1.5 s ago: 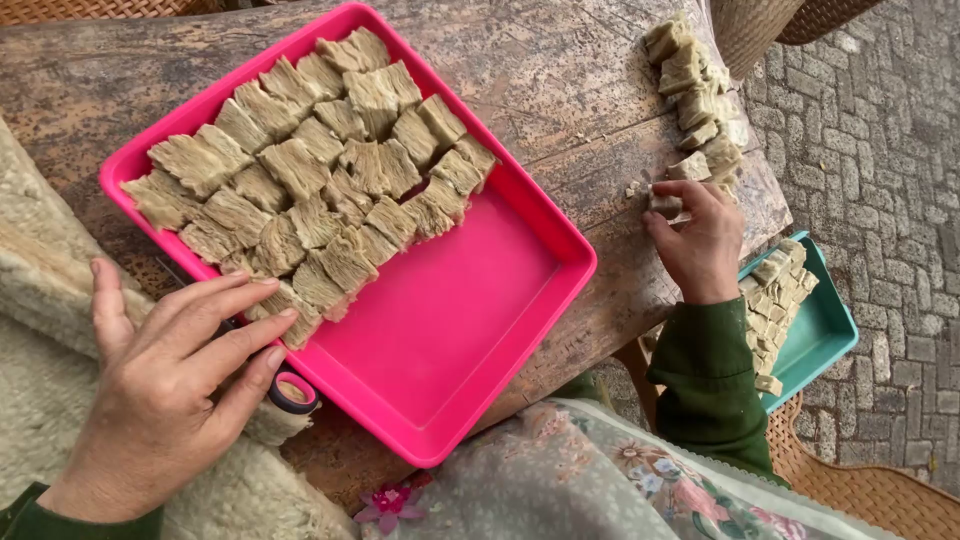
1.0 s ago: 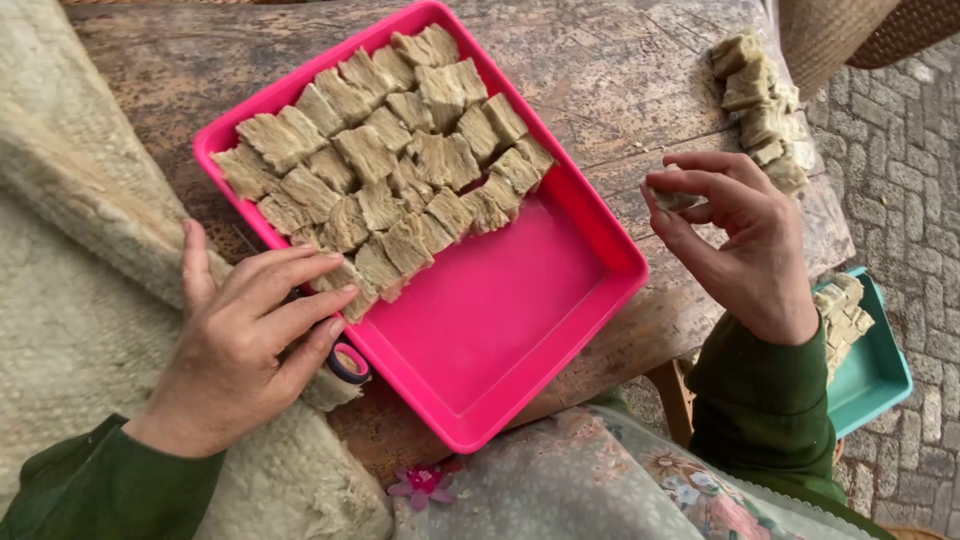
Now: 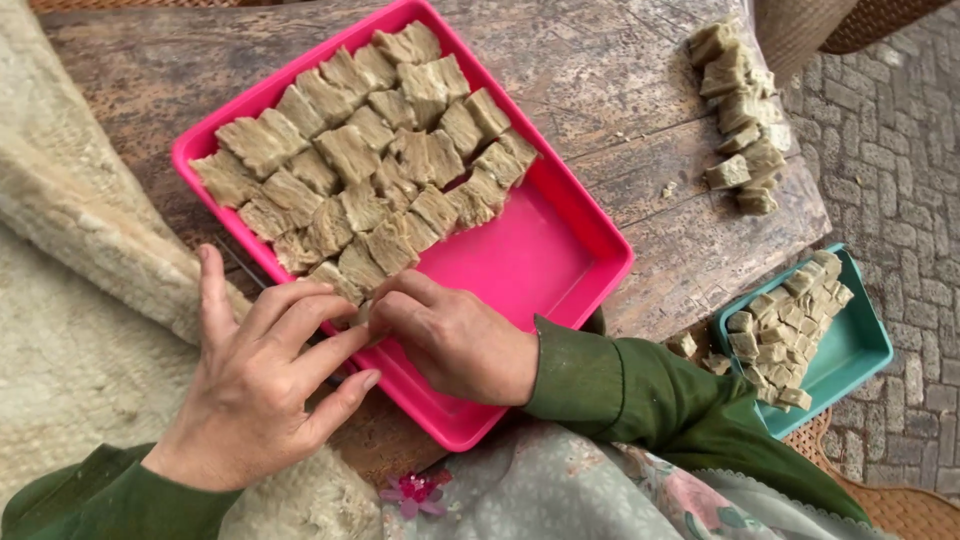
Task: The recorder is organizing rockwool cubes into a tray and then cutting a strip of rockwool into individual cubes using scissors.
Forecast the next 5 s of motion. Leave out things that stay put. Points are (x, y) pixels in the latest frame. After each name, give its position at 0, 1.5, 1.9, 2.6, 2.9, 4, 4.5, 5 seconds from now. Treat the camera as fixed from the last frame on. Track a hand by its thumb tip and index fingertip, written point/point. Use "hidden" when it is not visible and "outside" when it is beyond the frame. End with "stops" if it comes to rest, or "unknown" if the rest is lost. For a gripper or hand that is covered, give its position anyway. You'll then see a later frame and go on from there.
rockwool cube: (365, 318) (351, 330) (348, 328) (347, 321) (347, 321) hidden hidden hidden
rockwool cube: (727, 172) (426, 300) (395, 299) (387, 297) (394, 297) (401, 306) stops
rockwool cube: (758, 189) (758, 189) (758, 189) (758, 189) (758, 189) (711, 168) (765, 165) (442, 291)
left hand: (368, 379)/(358, 339) (357, 379)/(346, 349) (358, 372)/(348, 348) (360, 373)/(367, 326) (364, 373)/(363, 318) (377, 370)/(391, 323) (388, 364)/(402, 312) (382, 371)/(394, 319)
right hand: (398, 346)/(378, 329) (423, 315)/(444, 299) (399, 316)/(409, 296) (394, 325)/(404, 302) (406, 324)/(414, 300) (705, 172)/(730, 169) (742, 166)/(786, 141) (470, 309)/(445, 277)

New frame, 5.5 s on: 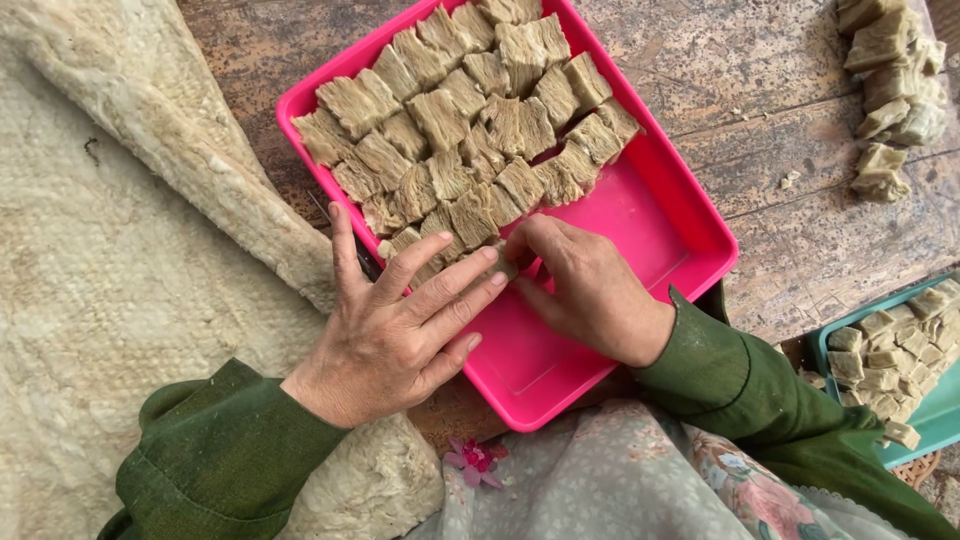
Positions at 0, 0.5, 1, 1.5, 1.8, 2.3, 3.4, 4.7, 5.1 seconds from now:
rockwool cube: hidden hidden (925, 82) (880, 60) (609, 225) (513, 252) (498, 219) hidden hidden
rockwool cube: hidden hidden hidden hidden (920, 65) (920, 65) (858, 0) (539, 227) (528, 221)
left hand: (474, 342)/(493, 282) (479, 345)/(498, 288) (476, 342)/(497, 288) (480, 351)/(487, 296) (481, 353)/(490, 294) (485, 356)/(490, 296) (498, 362)/(499, 287) (496, 357)/(499, 284) (512, 353)/(525, 256)
right hand: (515, 277)/(517, 245) (786, 123)/(807, 119) (933, 80)/(957, 71) (874, 82)/(907, 71) (605, 245)/(632, 215) (524, 282)/(527, 243) (852, 5)/outside (549, 264)/(559, 234) (547, 253)/(562, 229)

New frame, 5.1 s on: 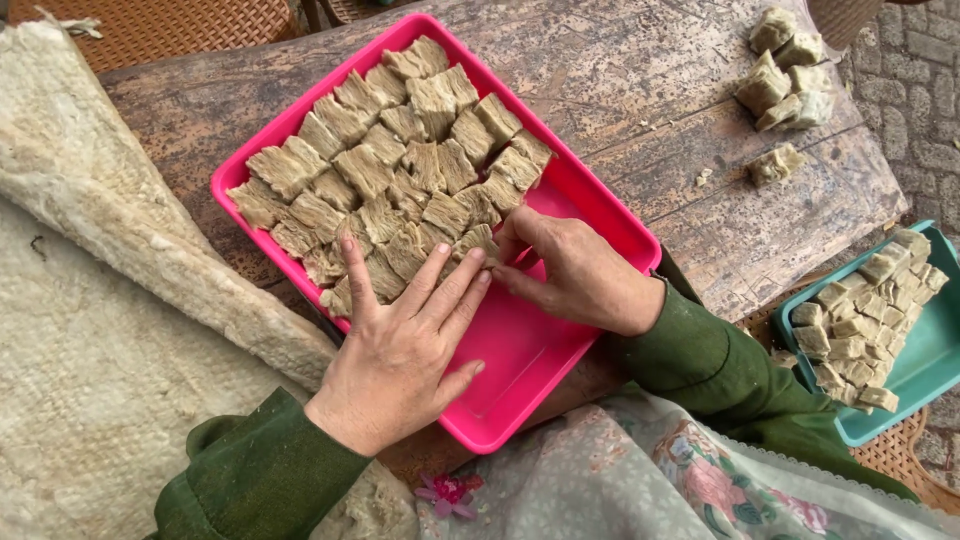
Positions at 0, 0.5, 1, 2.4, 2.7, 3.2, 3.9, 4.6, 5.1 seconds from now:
rockwool cube: (478, 243) (493, 259) stops
rockwool cube: (762, 84) (762, 84) (762, 84) (766, 107) (762, 95) (514, 155) (477, 133) (483, 130) (488, 134)
left hand: (485, 370)/(482, 275) (485, 365)/(483, 280) (483, 371)/(490, 284) (437, 362)/(450, 273) (430, 249)/(429, 192) (477, 224)/(471, 172) (475, 226)/(455, 176) (475, 227)/(471, 164) (476, 229)/(466, 152)
right hand: (503, 270)/(512, 245) (526, 235)/(528, 204) (533, 171)/(533, 147) (778, 70)/(793, 58) (743, 103)/(766, 69) (522, 134)/(508, 100) (469, 136)/(474, 104) (504, 106)/(499, 94) (523, 127)/(514, 109)

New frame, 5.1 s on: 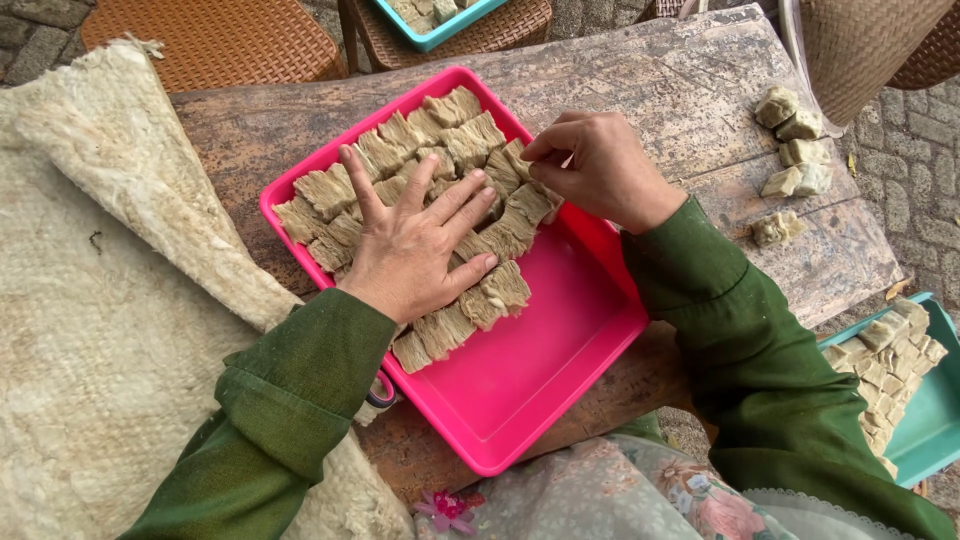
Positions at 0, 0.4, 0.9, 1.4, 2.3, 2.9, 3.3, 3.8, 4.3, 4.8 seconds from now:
rockwool cube: (799, 126) (799, 126) (799, 126) (741, 126) (664, 189) (592, 232) (536, 263) (525, 264) (525, 264) hidden
rockwool cube: (775, 106) (775, 106) (775, 106) (724, 123) (665, 171) (665, 171) (665, 171) (665, 171) (605, 216) (544, 251)
left hand: (490, 256)/(483, 190) (554, 403)/(538, 367) (520, 349)/(529, 330) (515, 360)/(522, 335) (528, 348)/(535, 312) (519, 336)/(520, 311) (520, 334)/(521, 309) (507, 343)/(529, 289) (509, 337)/(530, 290) (512, 332)/(527, 289)
right hand: (534, 170)/(527, 155) (546, 267)/(526, 257) (618, 221)/(612, 213) (729, 136)/(728, 109) (677, 215)/(684, 172) (609, 254)/(598, 218) (556, 277)/(553, 259) (589, 242)/(584, 227) (613, 233)/(602, 192) (565, 262)/(555, 239)

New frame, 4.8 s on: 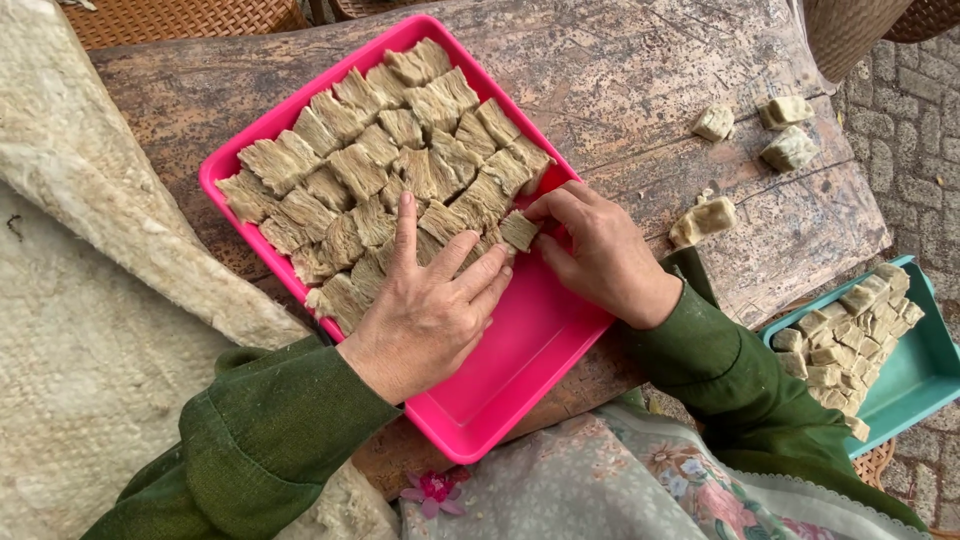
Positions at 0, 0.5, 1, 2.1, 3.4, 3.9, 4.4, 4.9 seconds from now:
rockwool cube: (702, 220) (702, 220) (718, 202) (554, 229) (517, 221) stops
rockwool cube: (789, 148) (789, 148) (789, 148) (789, 148) (789, 148) (795, 143) (801, 137) (561, 189)
left hand: (483, 316)/(500, 268) (491, 318)/(515, 265) (467, 297)/(516, 262) (450, 293)/(509, 265) (459, 299)/(507, 271) stops
right hand: (544, 238)/(534, 212) (683, 203)/(708, 159) (694, 200)/(710, 174) (563, 232)/(564, 206) (541, 237)/(543, 206) (745, 125)/(746, 126) (779, 158)/(805, 134) (560, 214)/(576, 175)

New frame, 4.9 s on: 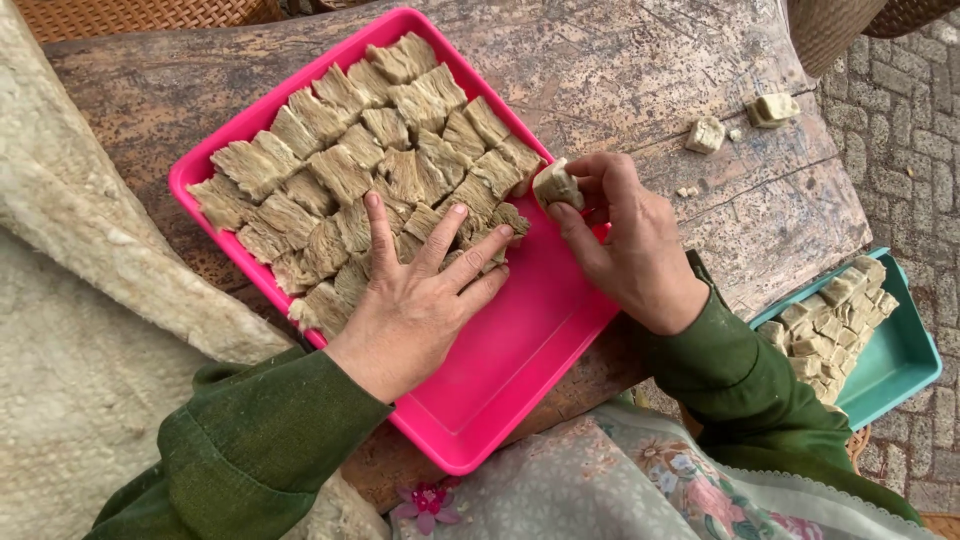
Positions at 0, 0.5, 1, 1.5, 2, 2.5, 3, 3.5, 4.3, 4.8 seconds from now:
rockwool cube: (557, 186) (525, 210) (531, 217) stops
rockwool cube: (773, 108) (773, 108) (773, 108) (767, 95) (721, 115) (696, 130) (604, 179) (551, 190) (556, 194) (545, 200)
rockwool cube: (705, 135) (705, 135) (705, 135) (705, 135) (705, 135) (697, 140) (599, 191) hidden hidden hidden
left hand: (448, 301)/(499, 271) (455, 299)/(499, 270) (464, 303)/(503, 269) (464, 302)/(504, 268) (464, 305)/(506, 268) (462, 305)/(505, 267) (461, 304)/(504, 273) (460, 302)/(500, 272) (480, 313)/(515, 267) (476, 320)/(515, 264)
right hand: (554, 212)/(571, 171) (537, 222)/(538, 203) (738, 114)/(727, 108) (776, 109)/(784, 110) (727, 127)/(735, 115) (689, 139)/(707, 130) (619, 184)/(612, 175) (555, 196)/(566, 182) (579, 208)/(571, 190) (575, 252)/(578, 175)

